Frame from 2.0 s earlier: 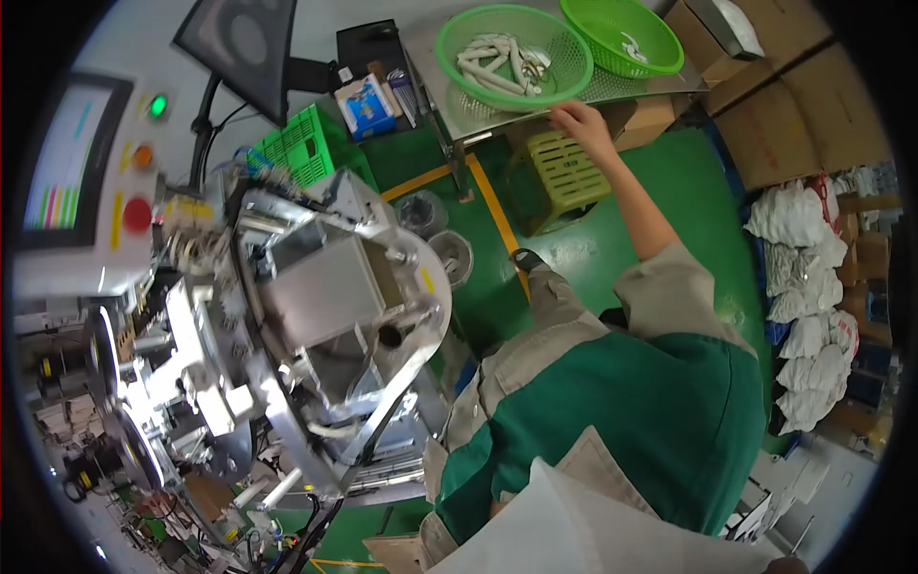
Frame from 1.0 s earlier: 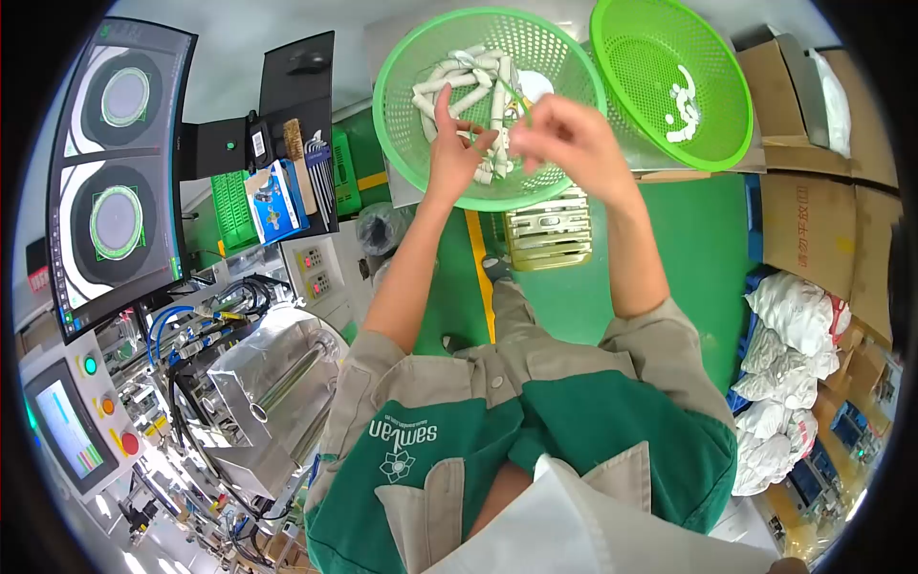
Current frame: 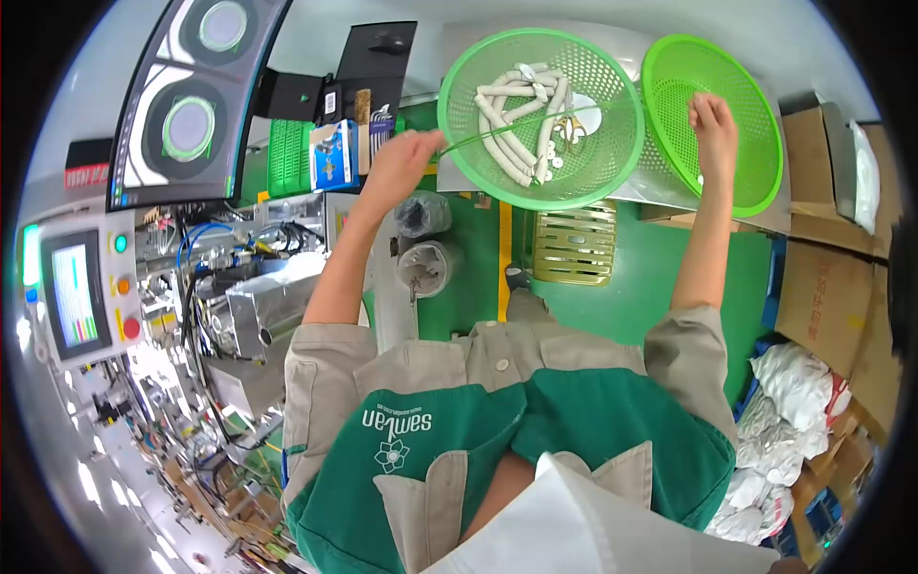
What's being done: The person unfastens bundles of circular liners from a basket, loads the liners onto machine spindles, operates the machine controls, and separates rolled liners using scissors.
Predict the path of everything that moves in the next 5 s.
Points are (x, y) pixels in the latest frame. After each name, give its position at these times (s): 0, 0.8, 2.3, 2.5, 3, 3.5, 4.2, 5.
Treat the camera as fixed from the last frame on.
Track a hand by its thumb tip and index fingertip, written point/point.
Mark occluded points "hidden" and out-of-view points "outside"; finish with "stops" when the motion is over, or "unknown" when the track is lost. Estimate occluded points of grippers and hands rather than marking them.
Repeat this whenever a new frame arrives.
green string: (516, 123) (319, 400) (320, 483) (320, 484) (324, 505) (322, 508) (319, 512) (264, 458)
left hand: (439, 137)/(442, 144) (308, 404)/(323, 384) (333, 487)/(332, 477) (338, 491)/(341, 483) (342, 526)/(337, 523) (354, 508)/(350, 506) (320, 519)/(325, 514) (268, 451)/(265, 450)
right hand: (698, 97)/(695, 95) (309, 401)/(309, 391) (327, 500)/(328, 485) (326, 495)/(325, 483) (315, 491)/(311, 492) (354, 543)/(349, 542) (341, 504)/(338, 507) (259, 454)/(256, 455)

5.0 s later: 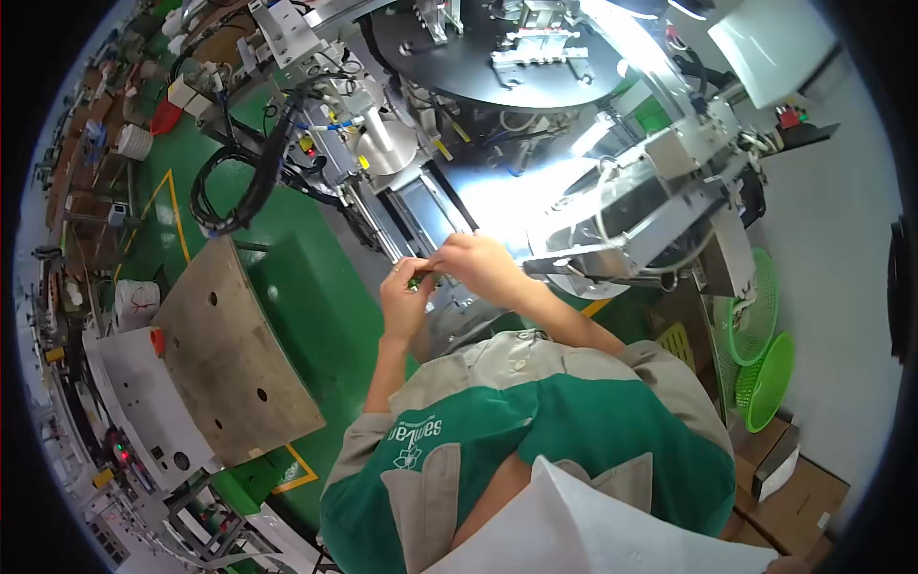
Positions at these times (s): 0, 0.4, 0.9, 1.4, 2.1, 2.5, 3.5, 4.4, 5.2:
green string: (420, 276) (394, 142) (444, 101) (448, 109) (414, 129) (610, 365) (785, 350) hidden (805, 319)
left hand: (430, 272)/(430, 267) (425, 223)/(424, 216) (440, 197)/(438, 195) (445, 204)/(451, 204) (425, 203)/(419, 197) (484, 330)/(482, 316) (742, 346)/(741, 342) (756, 290)/(757, 286) (751, 308)/(750, 303)
right hand: (446, 267)/(440, 263) (431, 211)/(437, 208) (444, 200)/(446, 187) (454, 207)/(455, 198) (457, 209)/(461, 197) (536, 323)/(534, 316) (772, 361)/(771, 359) (750, 304)/(753, 304) (757, 309)/(760, 307)

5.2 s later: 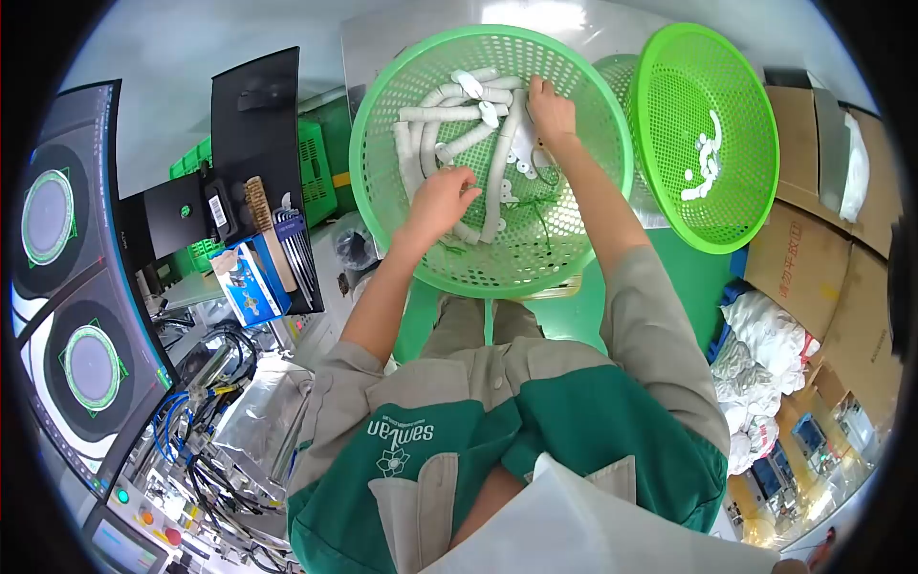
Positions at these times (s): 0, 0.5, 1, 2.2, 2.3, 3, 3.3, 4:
short stack of white round liners: (529, 109) (491, 226) (517, 198) (494, 405) (451, 473) (404, 562) (377, 557) (296, 536)
small stack of white round liners: hidden hidden hidden hidden hidden hidden (377, 555) (298, 534)
left hand: (476, 193)/(469, 186) (492, 191)/(509, 196) (551, 302)/(550, 295) (475, 445)/(460, 414) (452, 497)/(432, 479) (408, 565)/(400, 563) (378, 561)/(375, 559) (297, 540)/(296, 535)
right hand: (538, 99)/(539, 86) (507, 247)/(505, 236) (523, 174)/(500, 189) (488, 374)/(487, 371) (439, 459)/(442, 456) (397, 562)/(406, 559) (371, 559)/(378, 557) (293, 538)/(296, 537)

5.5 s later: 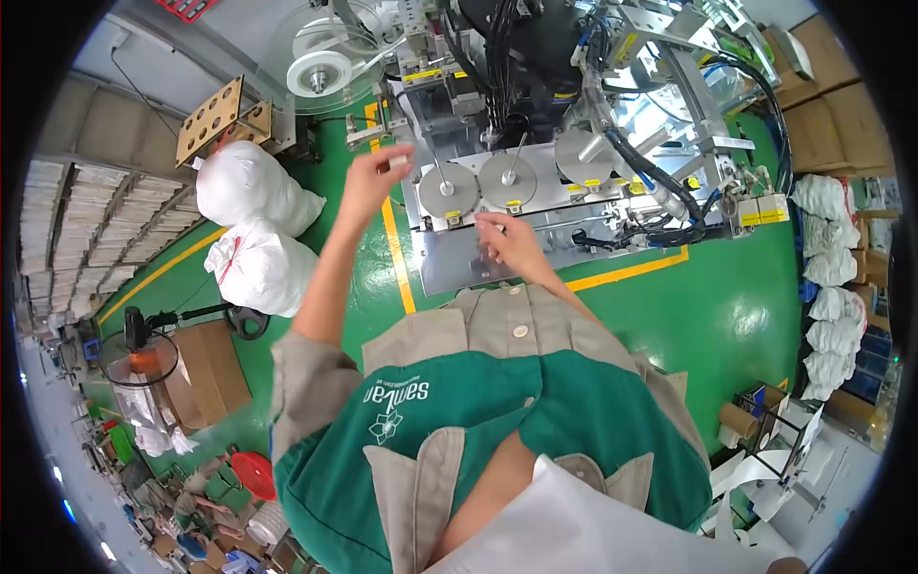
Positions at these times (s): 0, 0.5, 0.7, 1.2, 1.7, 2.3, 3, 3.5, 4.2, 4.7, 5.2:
short stack of white round liners: (491, 227) (493, 231) (495, 228) (536, 237) (525, 254) (682, 300) (759, 197) (736, 245) (669, 399) (527, 374) (428, 310)
small stack of white round liners: (397, 161) (430, 145) (435, 149) (440, 168) (445, 187) stops
left hand: (406, 174)/(408, 159) (435, 158)/(447, 143) (435, 162)/(449, 148) (521, 214)/(525, 185) (517, 249)/(522, 225) (682, 305)/(682, 297) (756, 182)/(758, 183) (729, 239)/(727, 234) (660, 398)/(657, 388) (517, 390)/(507, 375) (436, 309)/(424, 284)
right hand: (480, 227)/(475, 223) (499, 228)/(492, 228) (506, 227)/(496, 223) (537, 203)/(515, 180) (523, 224)/(500, 213) (696, 295)/(679, 291) (811, 48)/(803, 35) outside (767, 333)/(754, 341) (496, 355)/(498, 370) (424, 266)/(406, 305)

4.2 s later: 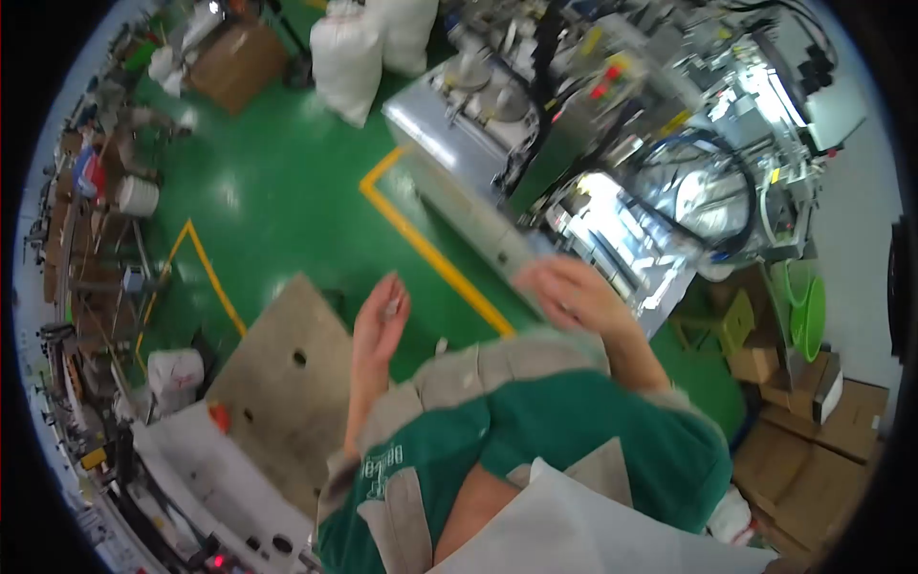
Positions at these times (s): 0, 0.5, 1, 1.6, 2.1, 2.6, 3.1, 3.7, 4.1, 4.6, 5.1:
short stack of white round liners: (392, 306) (349, 134) (368, 74) (414, 17) outside (420, 27) (426, 37) (427, 38) (427, 39) (434, 35) (515, 43)
left hand: (386, 285)/(395, 277) (331, 123)/(341, 109) (371, 75)/(385, 61) (421, 14)/(426, 17) outside (425, 23)/(430, 25) (431, 34)/(436, 35) (431, 34)/(437, 36) (433, 36)/(438, 38) (440, 32)/(445, 35) (524, 40)/(532, 43)
right hand: (541, 278)/(518, 287) (355, 111)/(344, 127) (398, 61)/(366, 65) (412, 16)/(425, 19) (564, 40)/(570, 43) (580, 24)/(591, 28) (578, 7)/(597, 2) (586, 26)/(596, 24) (583, 40)/(586, 44) (574, 62)/(579, 64) (558, 69)/(564, 69)

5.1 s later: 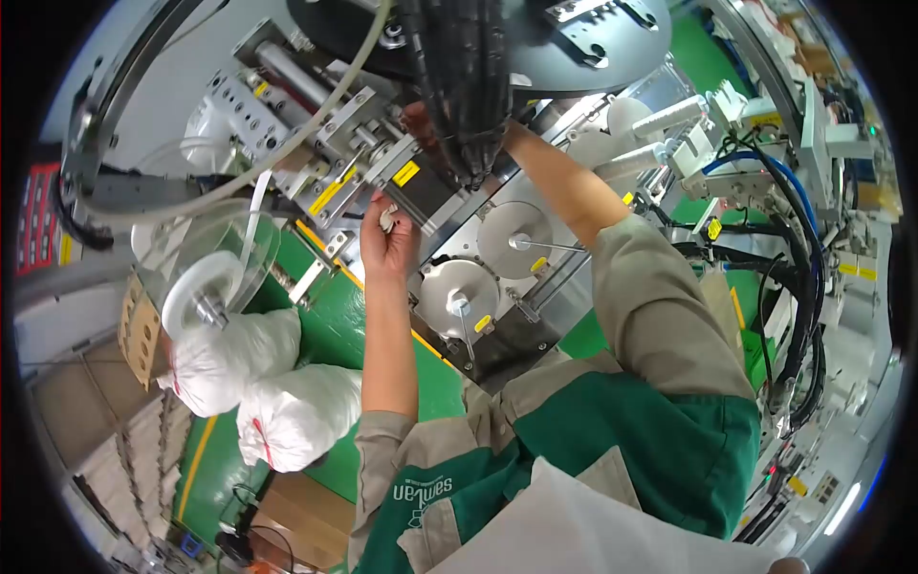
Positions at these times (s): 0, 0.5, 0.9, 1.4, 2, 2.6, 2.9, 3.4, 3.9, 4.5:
left hand: (382, 200)/(382, 185) (381, 168)/(384, 160) (381, 159)/(382, 152) (376, 152)/(375, 146) (374, 150)/(371, 144) (373, 150)/(369, 145) (373, 147)/(368, 142) (374, 141)/(367, 137) (384, 166)/(370, 159) (360, 352)/(361, 324)
right hand: (416, 140)/(407, 128) (415, 139)/(402, 125) (429, 137)/(412, 124) (399, 115)/(397, 120) (415, 130)/(411, 133) (412, 136)/(410, 139) (403, 131)/(402, 134) (407, 120)/(411, 119) (431, 120)/(425, 126) (608, 269)/(599, 261)

